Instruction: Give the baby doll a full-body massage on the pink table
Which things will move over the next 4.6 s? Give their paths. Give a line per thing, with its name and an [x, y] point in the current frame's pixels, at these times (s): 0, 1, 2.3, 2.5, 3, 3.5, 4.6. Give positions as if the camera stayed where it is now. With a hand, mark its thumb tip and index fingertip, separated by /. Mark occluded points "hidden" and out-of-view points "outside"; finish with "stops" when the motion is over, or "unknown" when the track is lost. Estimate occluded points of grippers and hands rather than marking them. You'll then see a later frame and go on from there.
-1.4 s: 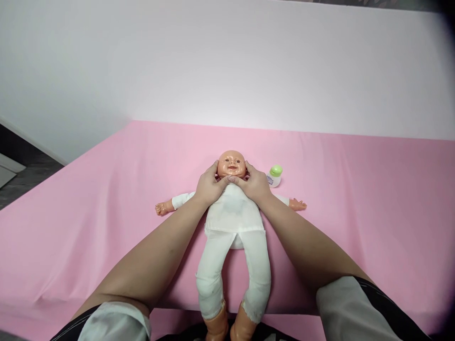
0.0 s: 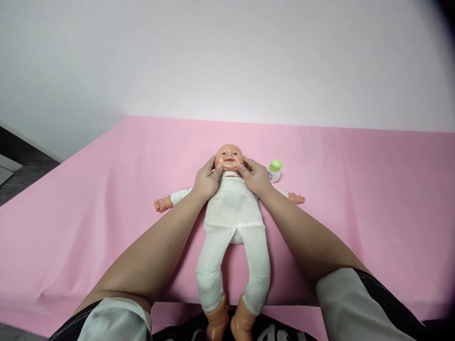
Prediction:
left hand: [221, 164]/[219, 155] [220, 162]/[219, 155] [229, 169]/[220, 156] [230, 171]/[219, 155] [221, 162]/[218, 155] [232, 172]/[227, 153] [250, 166]/[253, 167]
right hand: [237, 165]/[238, 159] [239, 164]/[240, 160] [231, 170]/[241, 162] [229, 172]/[241, 164] [240, 165]/[240, 159] [251, 175]/[256, 156] [263, 180]/[267, 159]

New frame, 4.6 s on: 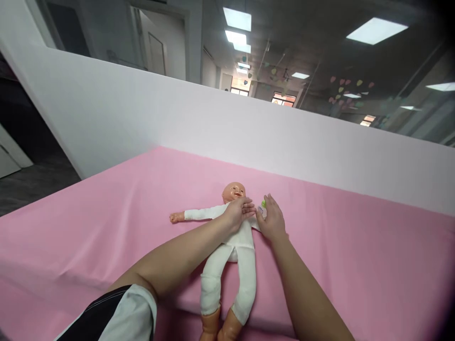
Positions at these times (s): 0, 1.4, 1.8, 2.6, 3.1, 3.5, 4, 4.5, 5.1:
left hand: [250, 200]/[252, 201] [222, 193]/[238, 196] [230, 198]/[250, 206] [228, 197]/[249, 204] [221, 191]/[241, 195] [228, 196]/[250, 204] [220, 189]/[242, 196] [220, 189]/[242, 196] [227, 193]/[247, 202]
right hand: [258, 213]/[263, 197] [221, 259]/[222, 219] [222, 248]/[228, 214] [220, 249]/[227, 211] [221, 252]/[220, 218] [220, 244]/[230, 209] [218, 253]/[220, 217] [221, 243]/[228, 211] [221, 244]/[226, 211]

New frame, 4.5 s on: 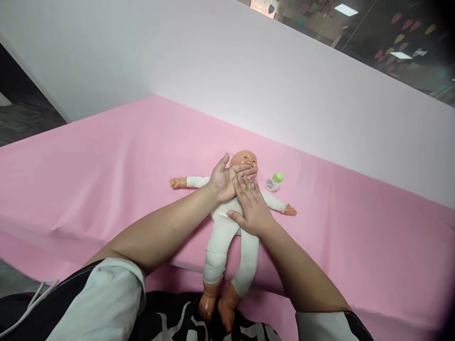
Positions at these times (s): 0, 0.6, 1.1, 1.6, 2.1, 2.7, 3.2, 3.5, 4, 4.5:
left hand: [228, 154]/[252, 166] [235, 160]/[258, 173] [243, 173]/[246, 178] [235, 183]/[236, 181] [235, 182]/[239, 181] [247, 213]/[259, 206] [236, 187]/[239, 179] [236, 186]/[240, 179] [236, 186]/[239, 179] [241, 206]/[251, 199]
right hand: [226, 213]/[235, 181] [225, 214]/[233, 181] [240, 213]/[236, 194] [228, 246]/[221, 212] [251, 199]/[250, 184] [258, 202]/[250, 185] [252, 208]/[246, 191] [234, 250]/[222, 219] [245, 203]/[248, 184] [258, 196]/[250, 184]

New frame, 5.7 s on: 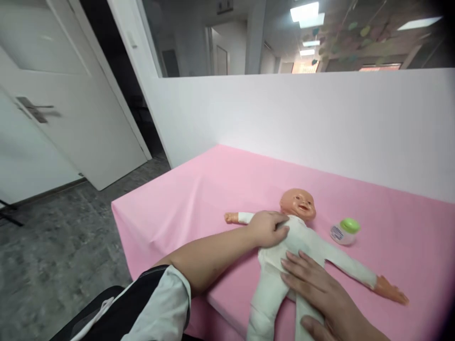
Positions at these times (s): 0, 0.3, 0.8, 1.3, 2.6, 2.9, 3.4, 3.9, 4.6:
baby doll in white clothes: [291, 273] [286, 263] [286, 258] [291, 258] [284, 257] stops
left hand: [288, 229]/[290, 220] [288, 231]/[291, 221] [286, 230]/[290, 223] [298, 281]/[312, 278] [283, 223]/[293, 220] [283, 224]/[293, 221] [281, 223]/[290, 218] [272, 222]/[288, 216] [247, 211]/[248, 204]
right hand: [300, 310]/[281, 273] [290, 287]/[282, 252] [304, 250]/[302, 229] [317, 246]/[304, 228] [292, 273]/[286, 237] [297, 255]/[300, 226] [306, 244]/[308, 226] [322, 246]/[310, 231] [363, 274]/[361, 255]

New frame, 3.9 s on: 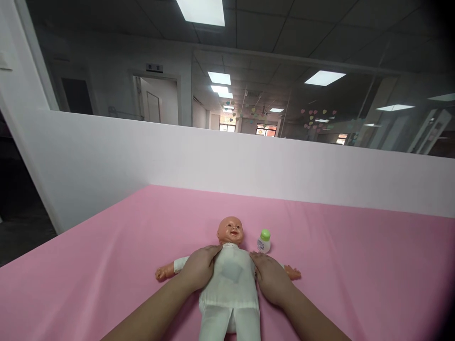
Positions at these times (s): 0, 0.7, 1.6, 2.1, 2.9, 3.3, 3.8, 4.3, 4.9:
left hand: [213, 261]/[227, 249] [187, 259]/[188, 250] [189, 248]/[185, 236] [186, 240]/[185, 239] [184, 244]/[188, 239] [187, 240]/[187, 243] [188, 244]/[191, 239] [187, 240]/[189, 242] [187, 243]/[188, 243]
right hand: [254, 266]/[246, 256] [283, 275]/[280, 260] [287, 253]/[288, 249] [283, 255]/[283, 252] [282, 257]/[282, 252] [280, 250]/[285, 257] [281, 261]/[280, 258] [278, 252]/[281, 261] [278, 260]/[281, 259]

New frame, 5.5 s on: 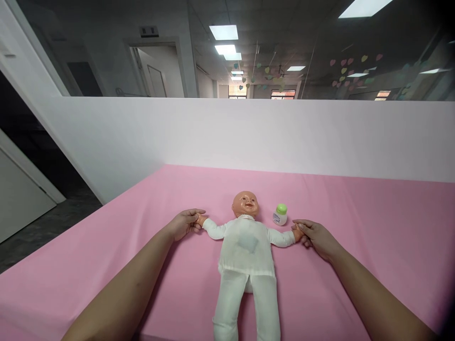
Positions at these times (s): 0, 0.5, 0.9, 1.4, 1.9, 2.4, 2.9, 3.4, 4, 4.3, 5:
left hand: [202, 218]/[205, 214] [203, 215]/[203, 217] [201, 216]/[203, 215] [202, 219]/[203, 215] [202, 215]/[204, 214] [203, 221]/[203, 217] [203, 215]/[204, 216] [207, 226]/[212, 216] [217, 218]/[212, 215] [236, 255]/[241, 237] [213, 213]/[211, 219]
right hand: [296, 225]/[293, 224] [294, 232]/[297, 234] [296, 223]/[296, 229] [294, 233]/[300, 232] [296, 224]/[298, 231] [295, 236]/[298, 232] [294, 223]/[298, 231] [296, 235]/[294, 227] [289, 226]/[295, 220] [269, 255]/[261, 244] [295, 223]/[304, 214]

